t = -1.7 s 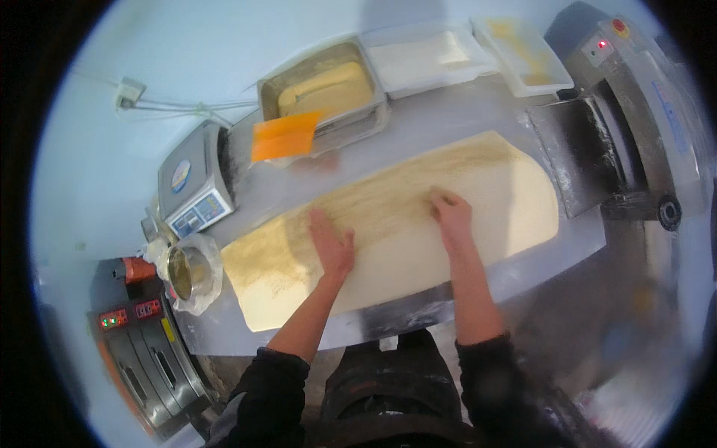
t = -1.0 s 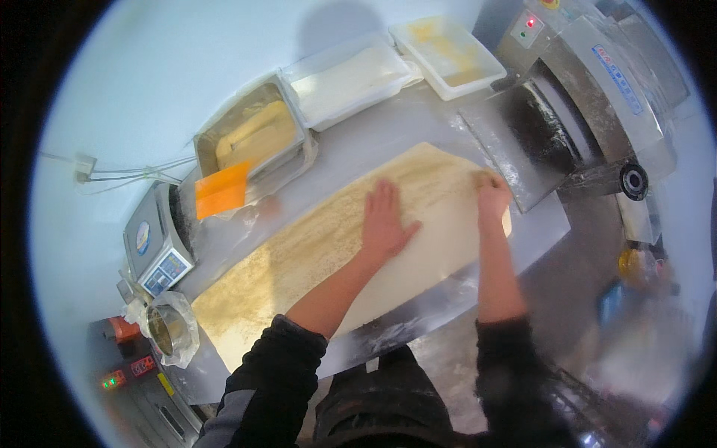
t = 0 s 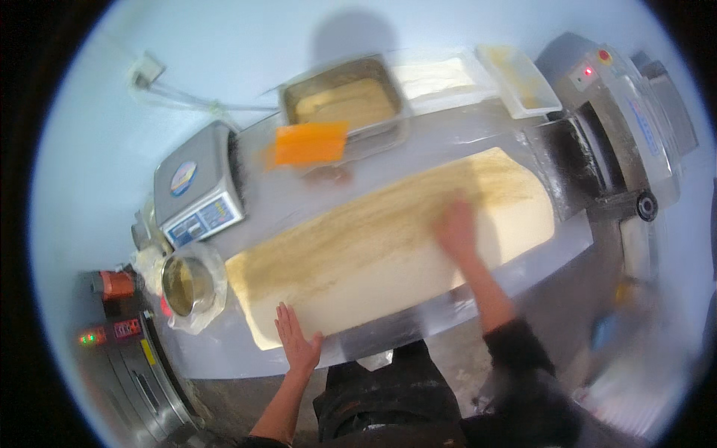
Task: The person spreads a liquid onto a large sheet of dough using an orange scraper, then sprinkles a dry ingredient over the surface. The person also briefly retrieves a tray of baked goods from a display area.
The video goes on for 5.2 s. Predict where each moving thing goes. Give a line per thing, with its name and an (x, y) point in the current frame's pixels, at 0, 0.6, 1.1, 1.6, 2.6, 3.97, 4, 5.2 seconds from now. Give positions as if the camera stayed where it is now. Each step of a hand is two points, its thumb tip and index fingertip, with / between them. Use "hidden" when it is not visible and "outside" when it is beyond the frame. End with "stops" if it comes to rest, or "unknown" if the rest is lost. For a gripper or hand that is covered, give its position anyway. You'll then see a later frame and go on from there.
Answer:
left hand: (317, 334)/(289, 306) (207, 325)/(212, 317) (204, 310)/(215, 304) (233, 320)/(240, 310) (263, 313)/(248, 292) (436, 236)/(428, 201) (434, 236)/(425, 200) (373, 282)/(354, 249)
right hand: (426, 232)/(438, 210) (203, 297)/(198, 284) (209, 284)/(207, 278) (264, 289)/(260, 279) (387, 291)/(391, 279) (539, 192)/(536, 188) (537, 191)/(534, 186) (499, 216)/(496, 213)

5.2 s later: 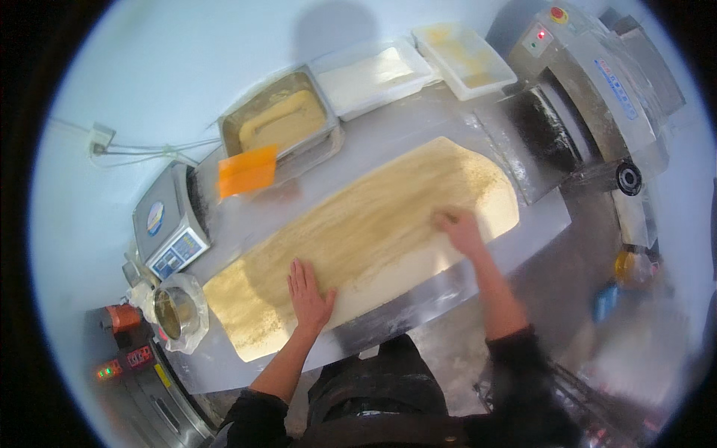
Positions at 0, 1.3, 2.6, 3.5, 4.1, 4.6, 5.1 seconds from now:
left hand: (332, 291)/(308, 263) (195, 325)/(202, 318) (241, 350)/(234, 334) (300, 350)/(275, 325) (320, 302)/(285, 287) (415, 300)/(391, 267) (375, 290)/(351, 264)
right hand: (452, 210)/(450, 206) (199, 309)/(200, 305) (316, 323)/(317, 314) (351, 302)/(357, 295) (394, 279)/(393, 270) (436, 265)/(430, 249) (400, 290)/(391, 266)

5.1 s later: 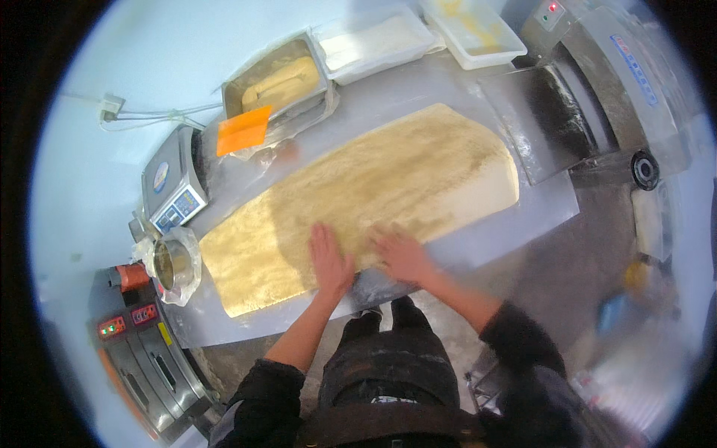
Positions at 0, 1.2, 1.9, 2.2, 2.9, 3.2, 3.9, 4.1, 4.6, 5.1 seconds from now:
left hand: (360, 256)/(336, 227) (300, 302)/(270, 277) (232, 312)/(211, 300) (235, 304)/(216, 290) (354, 254)/(334, 222) (403, 241)/(386, 207) (465, 255)/(466, 216) (460, 253)/(456, 213) (487, 197)/(472, 157) (444, 239)/(434, 193)
right hand: (384, 259)/(377, 232) (325, 236)/(325, 209) (197, 260)/(196, 254) (176, 259)/(179, 258) (529, 174)/(523, 173) (517, 172)/(514, 167) (510, 201)/(508, 196) (516, 187)/(516, 181) (520, 190)/(516, 181) (481, 197)/(491, 172)

